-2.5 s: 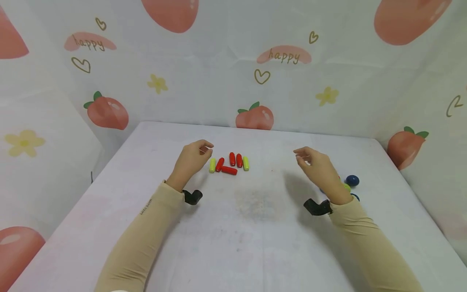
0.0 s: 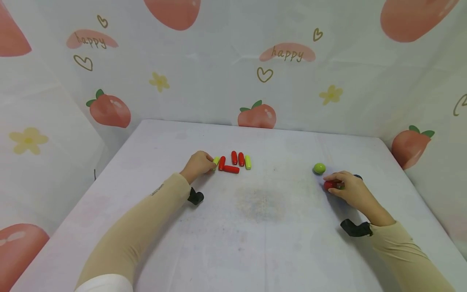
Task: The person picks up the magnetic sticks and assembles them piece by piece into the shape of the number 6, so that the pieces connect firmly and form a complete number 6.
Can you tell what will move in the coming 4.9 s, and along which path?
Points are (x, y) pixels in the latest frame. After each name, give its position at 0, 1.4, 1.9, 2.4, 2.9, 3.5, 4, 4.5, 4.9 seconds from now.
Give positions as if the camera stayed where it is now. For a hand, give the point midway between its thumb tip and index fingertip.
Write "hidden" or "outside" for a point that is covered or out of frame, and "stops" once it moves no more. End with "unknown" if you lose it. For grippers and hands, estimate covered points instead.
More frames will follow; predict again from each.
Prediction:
yellow-green magnetic stick: (216, 162) (251, 177) (253, 182) stops
red magnetic ball: (330, 186) (329, 185) (329, 186) (329, 186) (328, 186) (329, 186) (328, 185) (309, 177) (290, 178)
left hand: (211, 166) (247, 179) (249, 183) stops
right hand: (326, 187) (326, 188) (326, 188) (326, 187) (326, 187) (326, 187) (326, 187) (308, 178) (289, 178)

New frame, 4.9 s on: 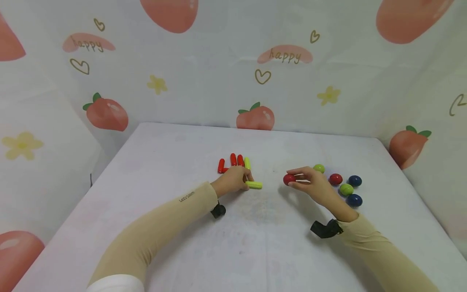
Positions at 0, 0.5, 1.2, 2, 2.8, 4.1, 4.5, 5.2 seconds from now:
red magnetic ball: (289, 179) (273, 185) (268, 184) stops
right hand: (288, 179) (272, 183) (266, 183) (266, 183) (268, 181) (312, 163) (314, 169) (310, 162)

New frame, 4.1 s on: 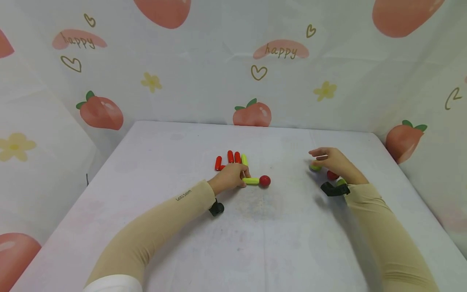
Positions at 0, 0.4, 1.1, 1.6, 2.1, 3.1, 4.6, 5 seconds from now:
green magnetic ball: (315, 166) (315, 166) (311, 159) (297, 158) (279, 168) (256, 200) stops
right hand: (309, 159) (311, 165) (307, 159) (293, 158) (275, 169) (250, 203) (249, 202) (254, 195)

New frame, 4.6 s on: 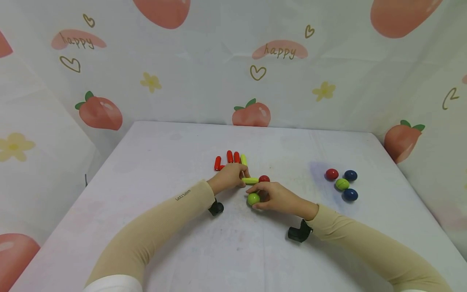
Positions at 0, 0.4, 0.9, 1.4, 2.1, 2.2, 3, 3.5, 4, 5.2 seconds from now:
green magnetic ball: (253, 200) (253, 200) (253, 200) (253, 200) (253, 200) (253, 200) (254, 199) (239, 176) (234, 179) (236, 179)
left hand: (245, 184) (244, 184) (245, 184) (245, 184) (252, 178) (254, 183) (255, 200) (239, 177) stops
right hand: (248, 202) (253, 194) (262, 177) (260, 181) stops

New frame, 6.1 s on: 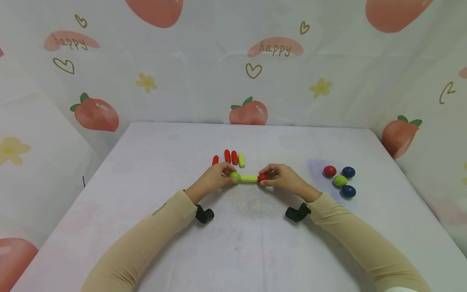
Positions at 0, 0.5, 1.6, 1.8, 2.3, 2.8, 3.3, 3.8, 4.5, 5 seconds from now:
red magnetic stick: (215, 161) (215, 161) (215, 161) (215, 161) (215, 161) (215, 162) (214, 161) (210, 156) (211, 155) (220, 170)
left hand: (234, 178) (234, 178) (232, 170) (224, 156) (212, 153) (213, 160) (212, 159) (207, 154) (209, 152) (219, 166)

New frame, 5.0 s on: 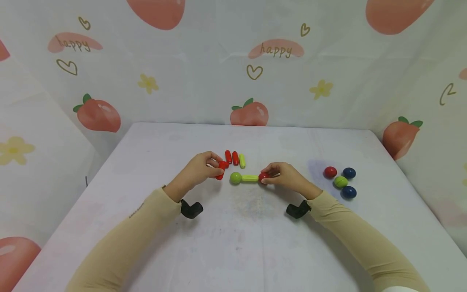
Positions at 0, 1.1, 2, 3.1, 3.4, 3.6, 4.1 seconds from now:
red magnetic stick: (221, 170) (231, 193) stops
left hand: (220, 167) (229, 191) stops
right hand: (260, 179) (260, 179) (260, 179) (260, 178) (261, 177) (266, 173) (296, 159)

